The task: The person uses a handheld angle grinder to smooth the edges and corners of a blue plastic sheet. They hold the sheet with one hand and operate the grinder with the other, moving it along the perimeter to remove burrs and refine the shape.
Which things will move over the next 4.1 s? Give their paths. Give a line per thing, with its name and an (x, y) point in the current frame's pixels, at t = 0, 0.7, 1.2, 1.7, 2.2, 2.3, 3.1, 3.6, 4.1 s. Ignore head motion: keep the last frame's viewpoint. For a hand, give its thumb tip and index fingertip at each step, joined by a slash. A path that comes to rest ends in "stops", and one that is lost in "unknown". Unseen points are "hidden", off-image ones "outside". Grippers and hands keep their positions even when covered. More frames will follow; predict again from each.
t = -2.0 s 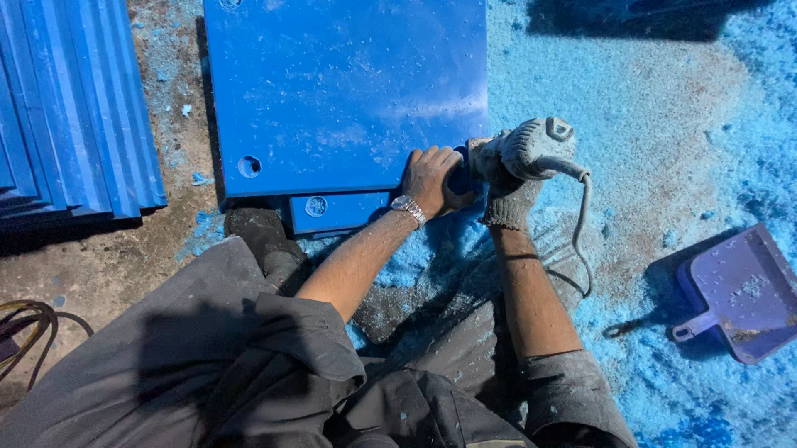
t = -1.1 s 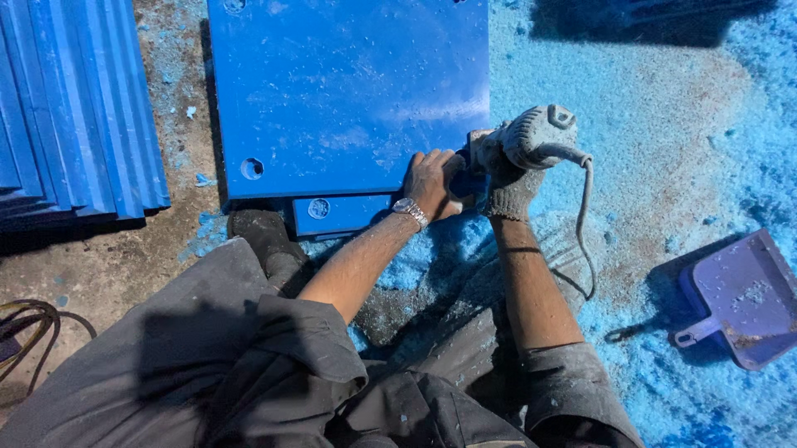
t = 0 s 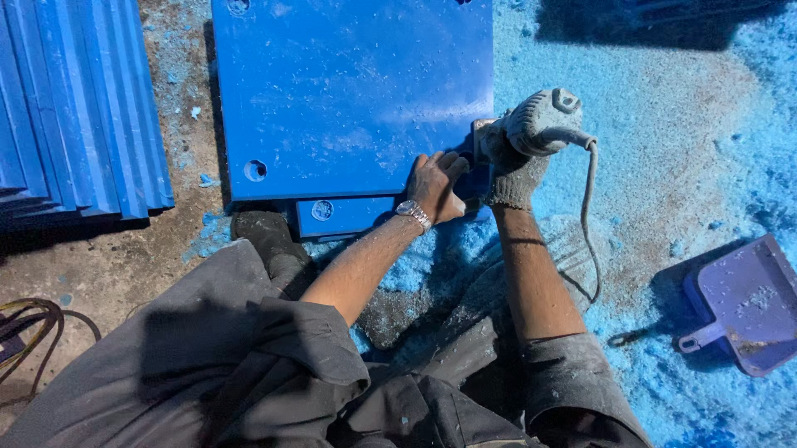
grey corded handheld grinder: (529, 127) (530, 119) (531, 112) (533, 104) (533, 98) (534, 97) (537, 84) (538, 78) (539, 72)
left hand: (455, 208)/(464, 161) (463, 208)/(471, 157) (461, 209)/(464, 169) (474, 205)/(464, 171) (470, 204)/(461, 172) (473, 204)/(459, 176) (475, 204)/(459, 186) (478, 207)/(463, 179) (476, 210)/(464, 174)
right hand: (489, 134)/(506, 122) (491, 127)/(505, 117) (493, 121)/(506, 111) (491, 115)/(504, 106) (491, 109)/(504, 102) (491, 108)/(504, 101) (497, 95)/(517, 87) (498, 87)/(523, 76) (499, 81)/(521, 74)

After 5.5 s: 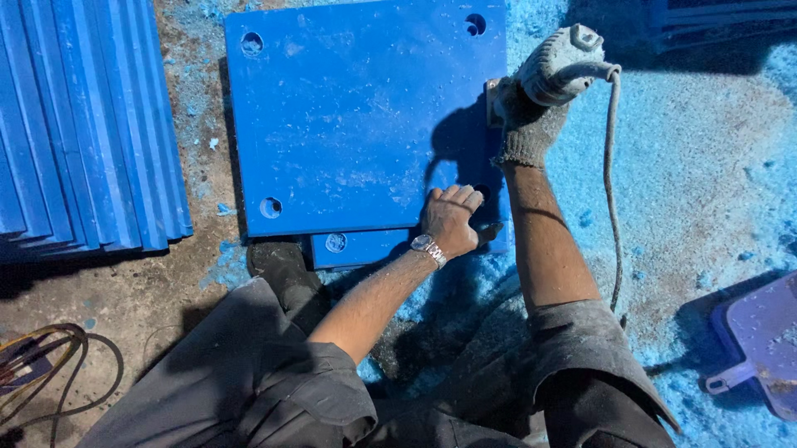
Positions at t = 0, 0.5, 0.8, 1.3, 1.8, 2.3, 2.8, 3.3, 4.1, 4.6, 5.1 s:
grey corded handheld grinder: (549, 72) (551, 97) (542, 172) (537, 213) (539, 209) (537, 208) (541, 202) (543, 193) (546, 181) (550, 173) (553, 165)
blue plastic sheet with four corner holes: (367, 119) (372, 128) (374, 171) (376, 189) stops
left hand: (476, 225)/(479, 202) (467, 246)/(476, 224) (470, 294)/(462, 275) (461, 204)/(455, 187) (471, 175)/(472, 102) stops
right hand: (511, 86)/(527, 87) (510, 102)/(530, 107) (506, 176)/(520, 169) (507, 214)/(519, 212) (504, 209)/(519, 205) (502, 209)/(511, 204) (502, 203)/(510, 197) (504, 196)/(513, 190) (513, 184)/(525, 177) (516, 174)/(524, 167) (519, 165)/(524, 161)

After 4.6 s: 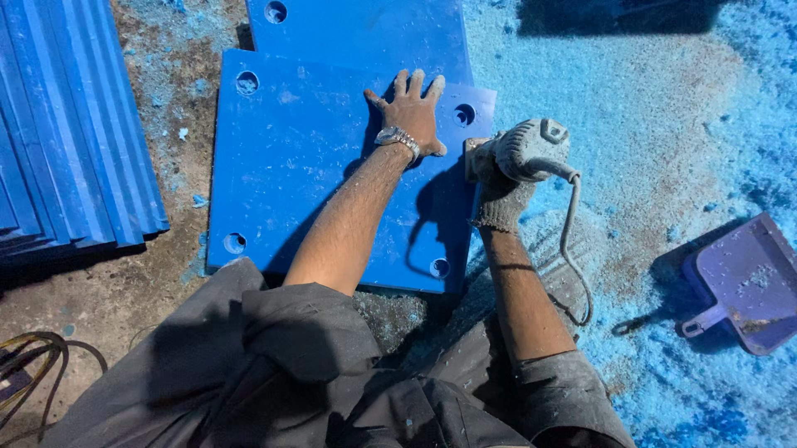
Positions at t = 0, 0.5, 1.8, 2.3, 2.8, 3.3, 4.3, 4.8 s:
grey corded handheld grinder: (521, 152) (523, 144) (530, 124) (531, 115) (535, 104) (537, 93) (544, 73) (546, 66)
right hand: (487, 155)/(495, 147) (490, 145)/(495, 140) (497, 127)/(507, 117) (497, 117)/(512, 109) (499, 108)/(513, 99) (503, 100)/(517, 91) (509, 82)/(527, 75) (509, 76)/(519, 71)

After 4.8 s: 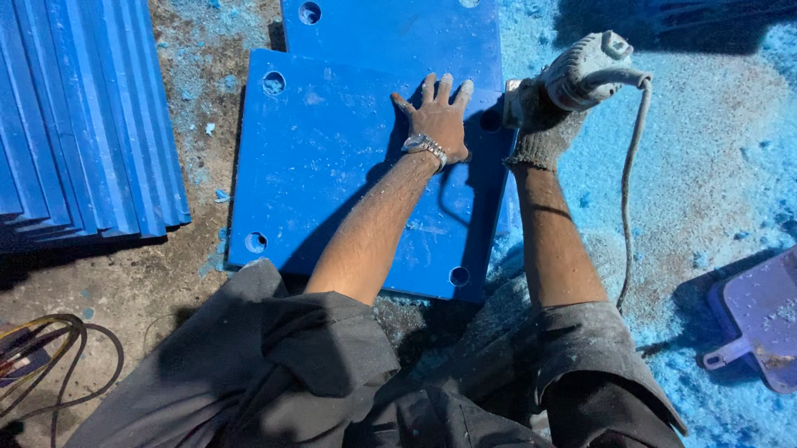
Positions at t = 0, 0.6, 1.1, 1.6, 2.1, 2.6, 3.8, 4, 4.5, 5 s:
grey corded handheld grinder: (573, 78) (573, 71) (571, 84) (567, 121) (601, 101) (654, 210) (537, 226) (531, 228) (533, 232) (526, 231)
blue plastic sheet with four corner holes: (371, 177) (370, 180) (371, 181) (372, 185) (371, 184) (371, 190) (397, 120) (397, 121) (397, 124) (391, 120)
left hand: (468, 160)/(468, 85) (469, 164)/(466, 87) (467, 163)/(468, 87) (465, 169)/(467, 93) (486, 170)/(485, 123) (503, 216)/(501, 158) (458, 250)/(482, 207) (478, 264)/(485, 210) (456, 232)/(482, 211) (441, 247)/(472, 213)
right hand: (534, 87)/(545, 83) (548, 80)/(551, 76) (534, 89)/(549, 86) (530, 120)/(541, 119) (582, 100)/(589, 90) (651, 219)/(663, 186) (520, 241)/(528, 229) (514, 245)/(521, 234) (514, 246)/(522, 235) (503, 252)/(512, 240)

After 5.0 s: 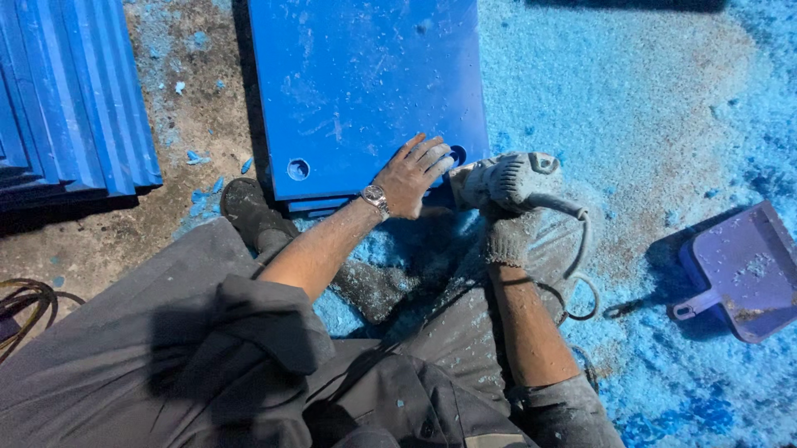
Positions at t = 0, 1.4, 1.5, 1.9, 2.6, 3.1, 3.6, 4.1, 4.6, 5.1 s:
grey corded handheld grinder: (508, 182) (512, 180) (511, 181) (510, 182) (515, 173) (515, 167) (514, 159) (517, 151) (518, 145) (519, 137)
left hand: (422, 198)/(452, 161) (441, 173)/(463, 157) (435, 176)/(452, 159) (435, 180)/(449, 164) (436, 196)/(451, 165) (450, 205)/(454, 164) (463, 207)/(452, 165) (458, 219)/(447, 156) (451, 212)/(456, 166) (441, 209)/(451, 174)
right hand: (484, 203)/(493, 191) (490, 183)/(496, 172) (488, 184)/(495, 174) (491, 183)/(497, 175) (491, 176)/(498, 170) (485, 174)/(494, 169) (484, 167)/(497, 157) (481, 158)/(497, 153) (482, 149)/(496, 146) (485, 138)/(495, 131)

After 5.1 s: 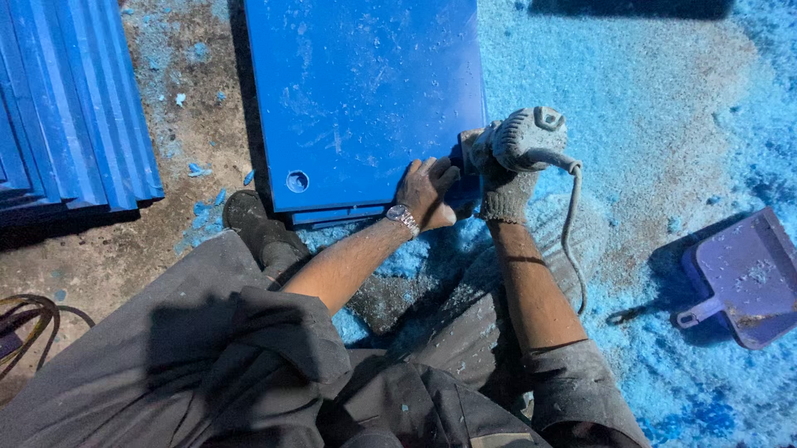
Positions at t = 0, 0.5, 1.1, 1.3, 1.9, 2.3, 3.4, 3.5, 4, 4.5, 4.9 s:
grey corded handheld grinder: (517, 142) (518, 135) (519, 125) (519, 122) (522, 110) (523, 102) (527, 83) (526, 82) (526, 75) (530, 66) (531, 59)
left hand: (442, 213)/(452, 179) (444, 212)/(454, 179) (459, 220)/(457, 173) (460, 219)/(456, 177) (460, 215)/(453, 181) (453, 215)/(450, 191) (465, 215)/(451, 186) (462, 220)/(453, 186) (471, 213)/(458, 182) (453, 218)/(461, 178) (452, 215)/(461, 179)
right hand: (484, 143)/(494, 136) (485, 138)/(495, 132) (484, 128)/(491, 128) (480, 130)/(495, 119) (484, 118)/(494, 115) (485, 112)/(500, 104) (483, 96)/(493, 94) (482, 94)/(492, 93) (488, 86)/(501, 83) (491, 77)/(506, 73) (490, 73)/(506, 68)

